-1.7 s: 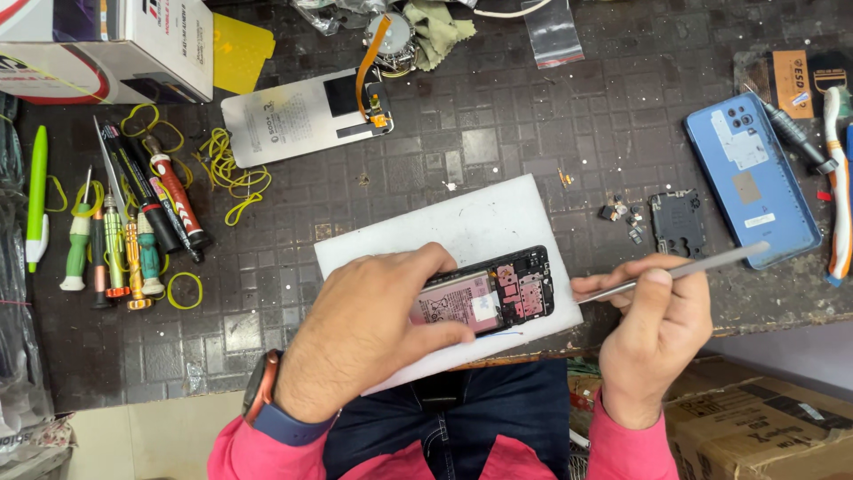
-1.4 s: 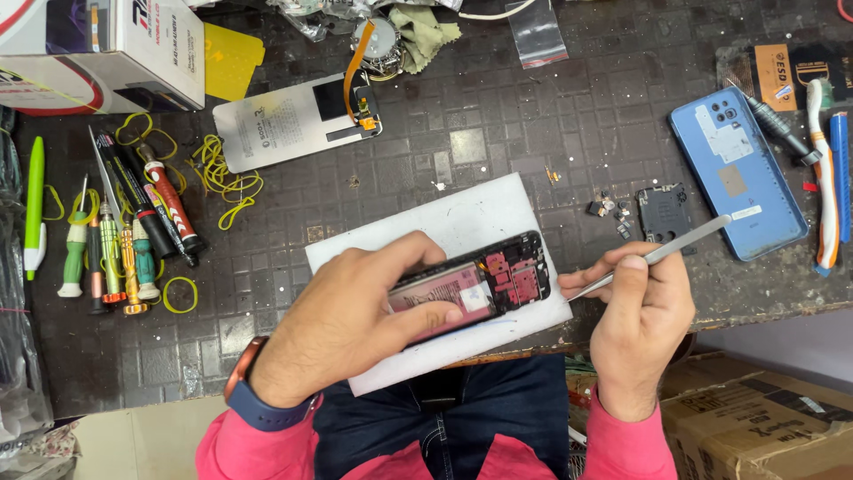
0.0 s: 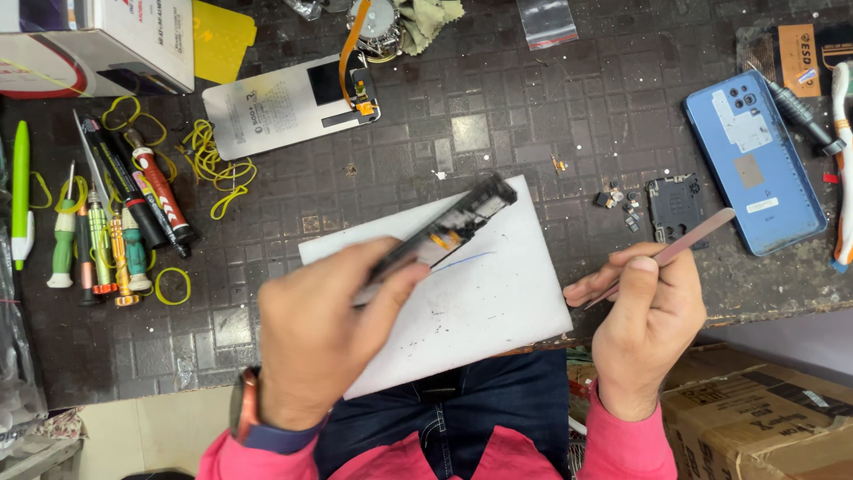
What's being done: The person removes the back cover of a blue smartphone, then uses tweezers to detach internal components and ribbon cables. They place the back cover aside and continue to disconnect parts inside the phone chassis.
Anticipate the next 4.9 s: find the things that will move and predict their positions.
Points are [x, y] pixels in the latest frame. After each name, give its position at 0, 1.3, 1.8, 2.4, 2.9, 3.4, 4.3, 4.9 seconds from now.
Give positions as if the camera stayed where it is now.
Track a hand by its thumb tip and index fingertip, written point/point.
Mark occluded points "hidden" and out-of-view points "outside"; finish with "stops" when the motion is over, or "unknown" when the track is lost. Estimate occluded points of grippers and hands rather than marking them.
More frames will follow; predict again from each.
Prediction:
opened smartphone chassis with battery: [435, 240] [445, 270] [440, 275] [433, 275] [434, 275] [434, 275] [442, 273] [441, 273]
metal tweezers: [658, 259] [646, 272] [582, 309] [528, 311] [527, 313] [537, 311] [538, 315] [543, 318]
left hand: [418, 276]/[393, 245] [427, 317]/[409, 260] [407, 320]/[406, 254] [402, 336]/[401, 255] [405, 332]/[400, 255] [413, 330]/[402, 255] [427, 325]/[402, 257] [431, 322]/[402, 258]
right hand: [645, 257]/[620, 258] [614, 257]/[634, 251] [540, 314]/[558, 296] [497, 321]/[500, 305] [494, 321]/[500, 306] [502, 314]/[508, 301] [499, 315]/[508, 301] [504, 315]/[516, 304]

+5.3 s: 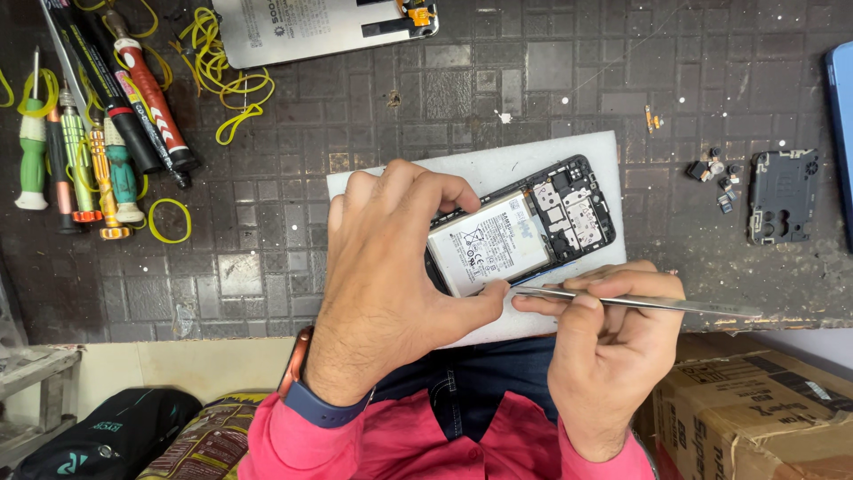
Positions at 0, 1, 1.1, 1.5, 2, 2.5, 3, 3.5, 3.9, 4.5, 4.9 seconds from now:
metal tweezers: [634, 301] [634, 291] [642, 277] [671, 268] [666, 271] [672, 271] [679, 274] [686, 278] [687, 277] [701, 280] [701, 279]
left hand: [491, 286]/[467, 209] [503, 286]/[481, 195] [503, 286]/[481, 195] [516, 272]/[500, 183] stops
right hand: [584, 289]/[607, 279] [552, 290]/[565, 273] [567, 286]/[574, 268] [592, 268]/[598, 259] [585, 268]/[592, 261] [593, 263]/[598, 260] [601, 262]/[607, 260] [611, 261]/[615, 259] [610, 262]/[615, 259] [618, 261]/[627, 259] [618, 261]/[627, 259]

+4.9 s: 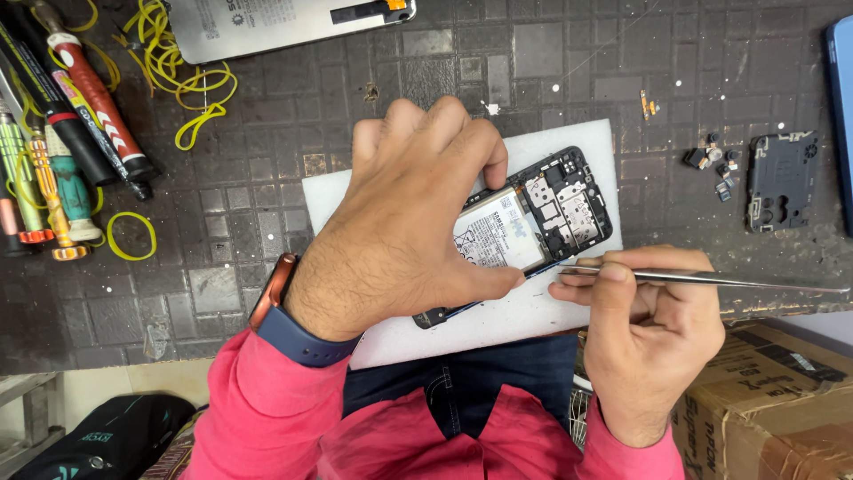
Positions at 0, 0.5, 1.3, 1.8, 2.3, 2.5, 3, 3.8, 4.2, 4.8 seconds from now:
metal tweezers: [701, 279] [702, 276] [706, 279] [706, 280] [701, 276] [696, 289] [691, 286] [672, 311] stops
right hand: [614, 261]/[623, 257] [609, 259]/[620, 256] [613, 256]/[627, 254] [615, 260]/[626, 258] [607, 259]/[623, 256] [606, 268]/[620, 262] [597, 264]/[611, 261] [579, 281]/[597, 276] [571, 275]/[590, 274] [572, 277]/[592, 275]

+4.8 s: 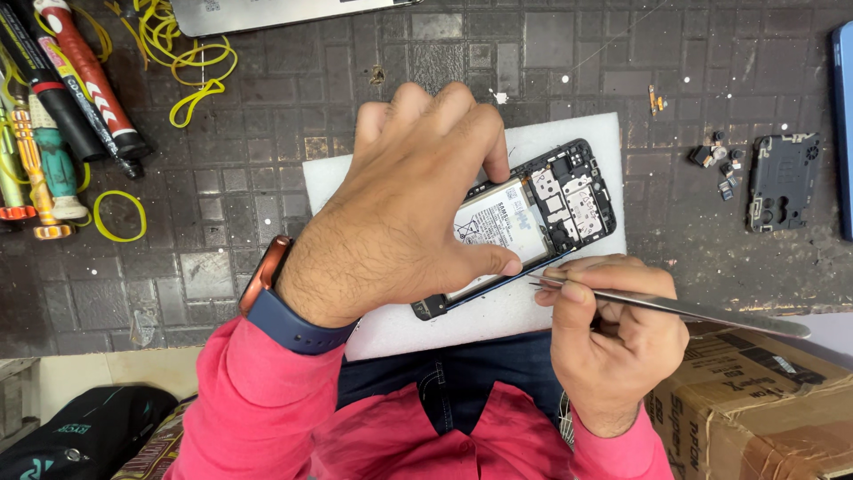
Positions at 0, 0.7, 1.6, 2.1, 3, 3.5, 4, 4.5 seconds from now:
metal tweezers: [666, 305] [663, 321] [665, 316] [678, 309] [666, 316] [662, 299] [653, 286] [653, 289]
right hand: [571, 272]/[591, 270] [558, 274]/[580, 269] [558, 273]/[579, 269] [564, 277]/[579, 270] [549, 283]/[560, 279] [578, 286]/[599, 276] [573, 275]/[576, 273] [574, 273]/[577, 274]

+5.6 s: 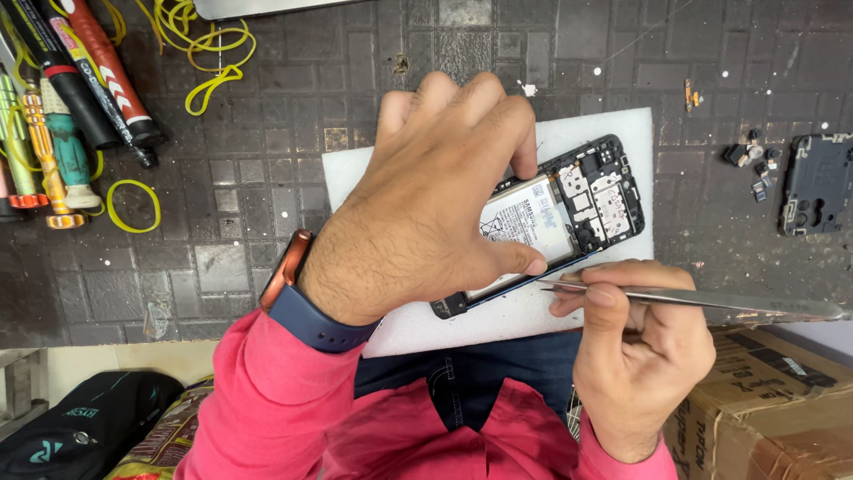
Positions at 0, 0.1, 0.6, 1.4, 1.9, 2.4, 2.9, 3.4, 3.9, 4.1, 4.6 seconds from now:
metal tweezers: [690, 299] [681, 300] [685, 301] [684, 321] [680, 302] [685, 303] [675, 299] [672, 306] [666, 325] [682, 287] [651, 297]
right hand: [602, 276]/[603, 272] [596, 278]/[597, 276] [597, 278]/[599, 275] [588, 282]/[595, 277] [594, 279]/[596, 276] [590, 277]/[594, 278] [589, 279]/[589, 276] [579, 280]/[583, 275] [562, 286]/[568, 285] [597, 268]/[587, 265] [600, 281]/[611, 276]

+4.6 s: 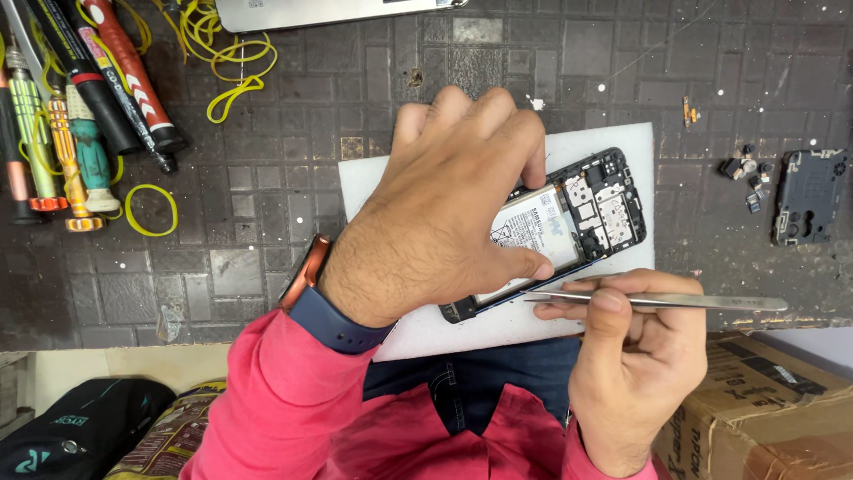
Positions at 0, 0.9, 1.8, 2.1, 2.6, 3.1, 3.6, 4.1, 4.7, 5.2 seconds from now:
metal tweezers: [656, 300] [663, 319] [654, 304] [651, 307] [646, 307] [643, 315] [645, 309] [648, 315] [663, 308] [666, 313]
right hand: [607, 285]/[617, 280] [599, 298]/[621, 293] [602, 288]/[616, 287] [595, 291]/[612, 286] [591, 295]/[605, 288] [580, 298]/[600, 289] [592, 294]/[607, 288] [583, 300]/[603, 293] [609, 296]/[624, 286] [599, 295]/[619, 289]

